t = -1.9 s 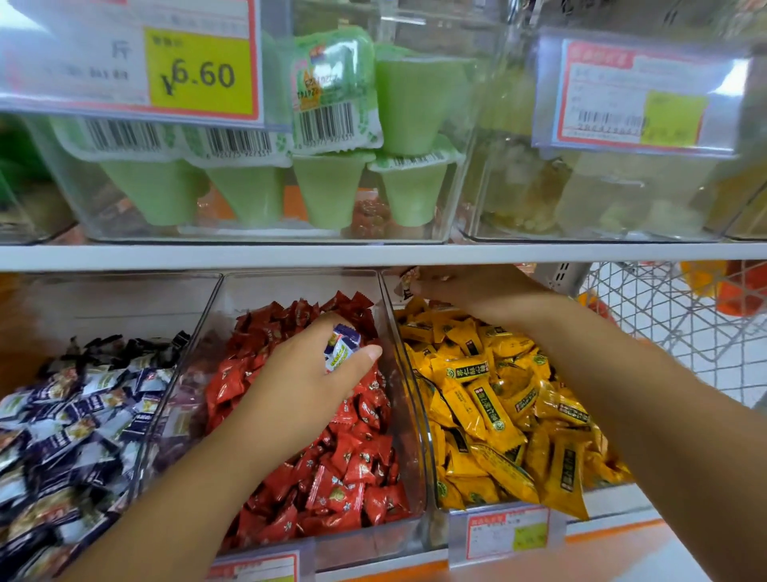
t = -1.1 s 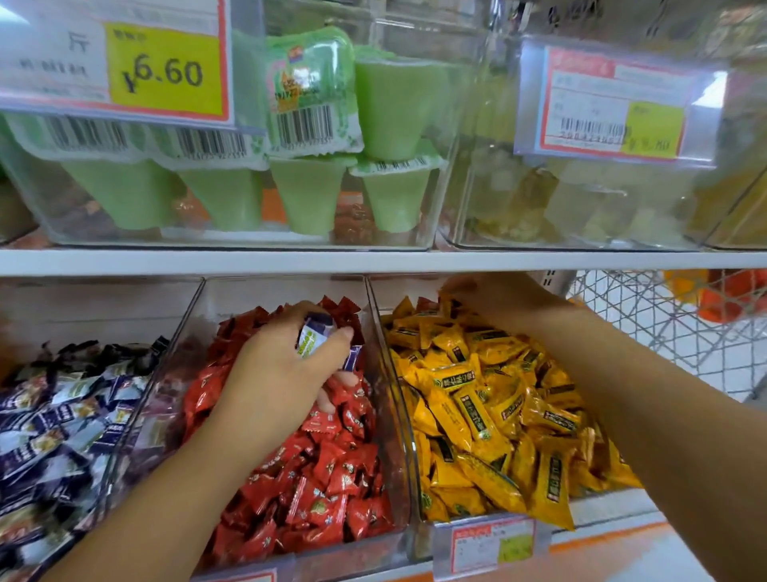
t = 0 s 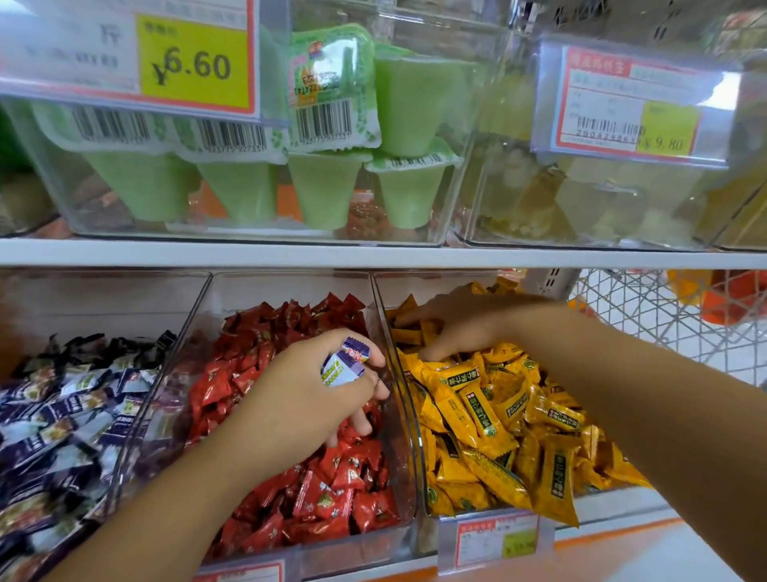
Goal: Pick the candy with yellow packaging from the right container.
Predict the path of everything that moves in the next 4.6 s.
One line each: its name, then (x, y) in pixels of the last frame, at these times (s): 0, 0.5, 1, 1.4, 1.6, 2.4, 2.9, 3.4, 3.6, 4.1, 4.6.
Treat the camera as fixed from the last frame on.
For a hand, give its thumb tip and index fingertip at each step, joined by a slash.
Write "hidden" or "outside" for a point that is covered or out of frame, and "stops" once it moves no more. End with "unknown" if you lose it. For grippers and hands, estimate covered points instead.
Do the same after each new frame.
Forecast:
bunch of blue and white candies: (345, 361) (335, 363) (343, 368) (354, 373) (351, 368) (363, 374) (372, 378) (341, 383) (336, 382) (330, 382) (347, 387)
left hand: (368, 370)/(382, 364) (357, 374)/(377, 367) (365, 372)/(380, 372) (378, 375)/(393, 377) (374, 372)/(388, 372) (386, 378)/(399, 380) (399, 379)/(411, 382) (366, 384)/(379, 386) (362, 385)/(375, 387) (357, 388)/(369, 391) (378, 391)/(397, 397)
right hand: (415, 356)/(393, 317) (443, 300)/(437, 297) (438, 346)/(423, 337) (429, 352)/(425, 319) (450, 349)/(432, 299) (414, 326)/(405, 309) (446, 380)/(426, 355) (444, 380)/(420, 359) (442, 374)/(420, 359) (448, 340)/(441, 333) (522, 357)/(500, 363)

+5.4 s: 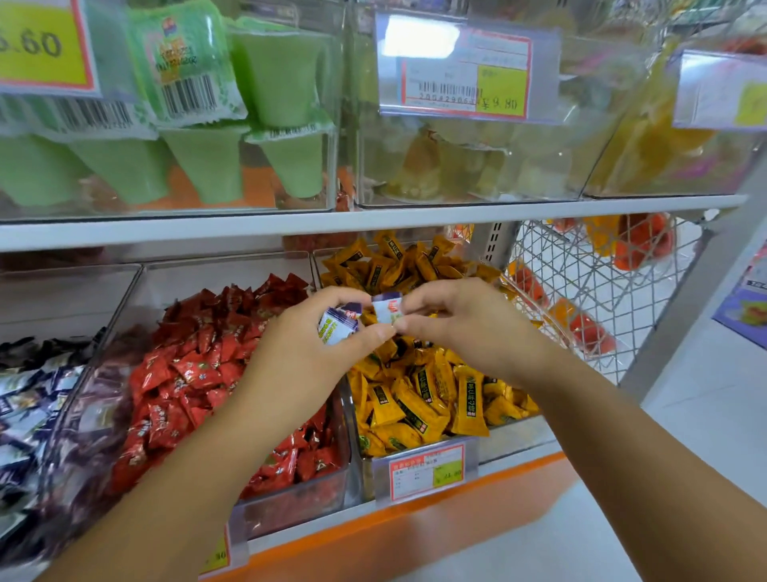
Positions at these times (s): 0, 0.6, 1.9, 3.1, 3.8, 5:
bunch of blue and white candies: (339, 324) (312, 308) (330, 314) (298, 310) (310, 317) (308, 323)
blue and white wrapped candy: (387, 307) (335, 297) hidden hidden hidden hidden
left hand: (391, 326)/(380, 311) (347, 302)/(344, 308) (382, 318)/(376, 303) (336, 310)/(342, 300) (342, 319)/(344, 307) (343, 324)/(345, 314)
right hand: (394, 320)/(391, 324) (409, 341)/(406, 331) (383, 314)/(383, 312) (484, 272)/(468, 264) (454, 306)/(434, 307) (443, 324)/(426, 307)

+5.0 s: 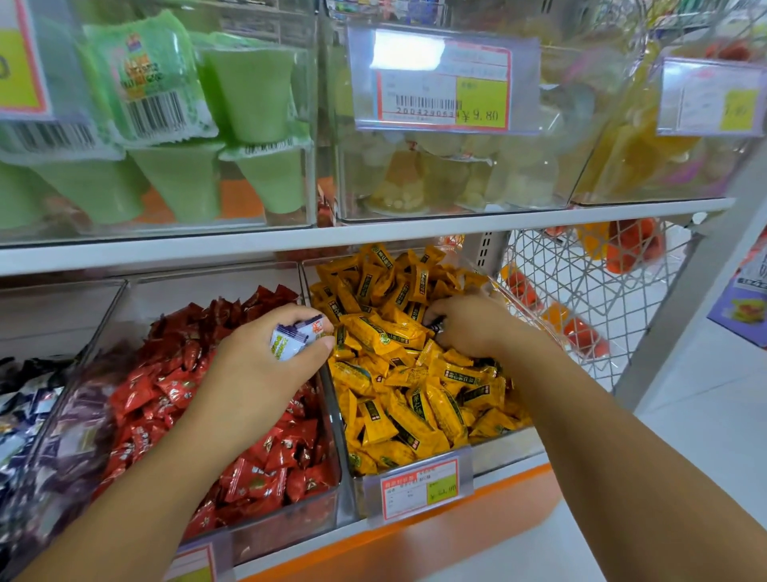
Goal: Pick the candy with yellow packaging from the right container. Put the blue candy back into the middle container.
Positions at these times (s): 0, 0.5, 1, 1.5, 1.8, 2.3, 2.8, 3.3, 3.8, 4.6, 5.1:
bunch of blue and white candies: (295, 338) (314, 328) (292, 331) (67, 347) outside hidden hidden hidden hidden hidden hidden
blue and white wrapped candy: (436, 325) (414, 301) (321, 310) (91, 343) hidden hidden hidden hidden hidden hidden hidden
left hand: (331, 339)/(333, 328) (362, 334)/(354, 322) (341, 341)/(324, 302) (127, 359)/(117, 347) outside (298, 364)/(297, 323) (369, 337)/(371, 295) (357, 338)/(363, 286) (394, 355)/(402, 299) (419, 353)/(405, 299) (415, 361)/(424, 291)
right hand: (435, 333)/(418, 316) (408, 296)/(406, 270) (340, 326)/(326, 300) (180, 353)/(158, 321) (188, 355)/(157, 328) (417, 293)/(394, 287) (433, 327)/(436, 296) (420, 293)/(396, 285) (434, 344)/(432, 324) (432, 303)/(438, 296) (432, 349)/(412, 320)

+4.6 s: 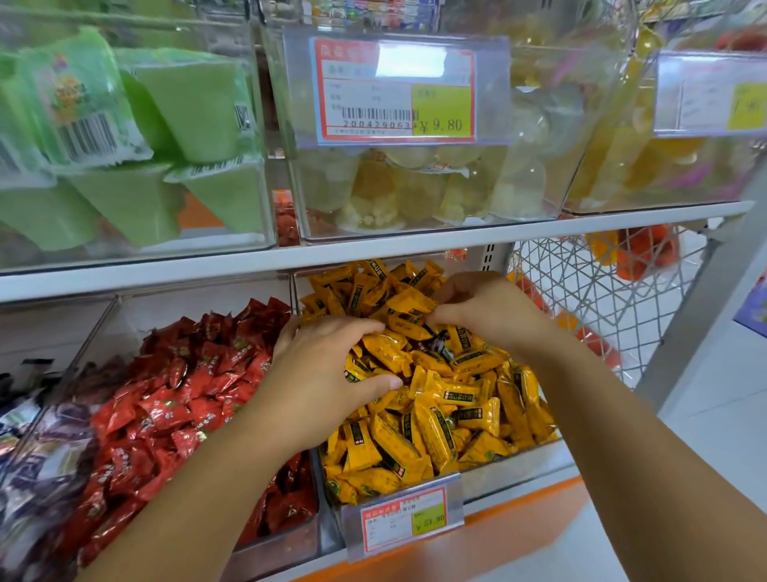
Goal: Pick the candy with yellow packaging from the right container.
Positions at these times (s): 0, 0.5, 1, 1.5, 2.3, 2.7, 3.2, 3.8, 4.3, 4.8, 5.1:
blue and white wrapped candy: (441, 346) hidden hidden hidden (423, 331) (452, 325) hidden hidden (308, 326) (284, 326) (259, 350)
red wrapped candy: hidden hidden hidden (419, 320) (398, 342) (419, 330) hidden hidden hidden hidden hidden
red wrapped candy: hidden hidden hidden (331, 395) (331, 395) (331, 395) (331, 395) (331, 395) (331, 395) (359, 404) (328, 402)
left hand: (405, 373)/(392, 314) (402, 381)/(411, 306) (399, 378)/(401, 352) (392, 382)/(359, 391) (392, 366)/(378, 292) (398, 367)/(386, 303) (453, 399)/(420, 292) (403, 352)/(400, 337) (331, 323)/(338, 295) (293, 331)/(310, 334) (275, 353)/(290, 355)
right hand: (423, 318)/(429, 310) (426, 364)/(406, 333) (418, 365)/(393, 354) (416, 340)/(397, 311) (384, 360)/(365, 317) (410, 338)/(411, 293) (423, 294)/(418, 269) (365, 329)/(379, 261) (436, 337)/(419, 310) (371, 391)/(353, 353) (370, 369)/(369, 374)

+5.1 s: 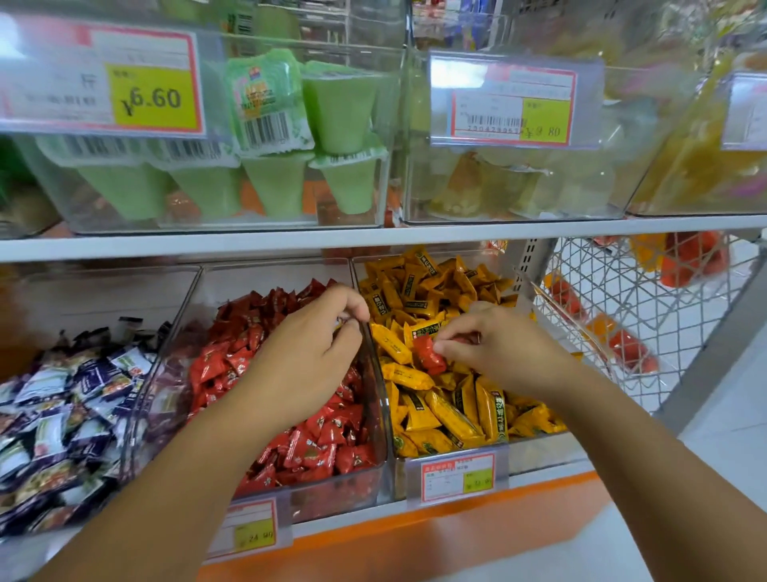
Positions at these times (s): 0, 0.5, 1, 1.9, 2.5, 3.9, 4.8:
blue and white wrapped candy: (343, 318) (312, 366) (319, 385) (366, 336) (394, 308) (358, 318) (360, 335)
red wrapped candy: (429, 353) (406, 352) hidden hidden hidden hidden hidden
red wrapped candy: hidden hidden hidden hidden (444, 321) (456, 270) hidden
left hand: (354, 321)/(369, 324) (346, 362)/(356, 369) (352, 374)/(372, 376) (436, 319)/(458, 310) (415, 301)/(423, 266) (380, 314)/(382, 328) (391, 344)/(362, 348)
right hand: (430, 345)/(428, 350) (411, 354)/(414, 355) (352, 294)/(348, 271) (504, 298)/(486, 292) (484, 330)/(475, 312) (456, 257)/(453, 266) (413, 347)/(408, 315)

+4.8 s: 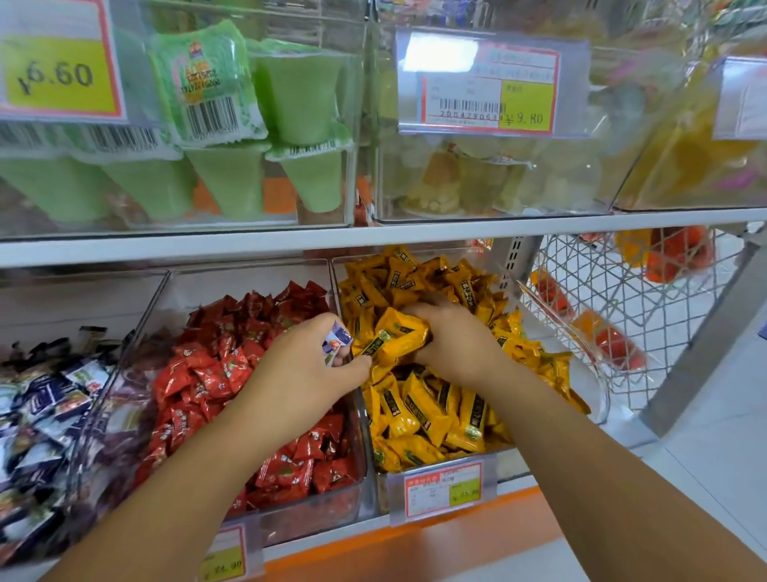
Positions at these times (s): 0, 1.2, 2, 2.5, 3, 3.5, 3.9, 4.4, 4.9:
blue and white wrapped candy: (337, 342) (332, 347) (333, 346) (332, 346) (306, 341) (282, 377) (315, 364) (331, 362) (328, 361)
red wrapped candy: hidden hidden hidden (382, 347) (354, 326) hidden hidden hidden hidden
left hand: (370, 351)/(339, 355) (368, 352)/(333, 360) (366, 352)/(332, 358) (369, 349)/(333, 360) (359, 341)/(317, 357) (329, 374)/(275, 394) (361, 360)/(311, 385) (376, 360)/(327, 378) (377, 362)/(327, 379)
right hand: (395, 351)/(391, 318) (393, 355)/(379, 340) (406, 358)/(372, 342) (379, 352)/(370, 326) (359, 328)/(346, 314) (405, 321)/(389, 324) (389, 366)/(378, 323) (361, 361)/(367, 323) (428, 284)/(428, 274)

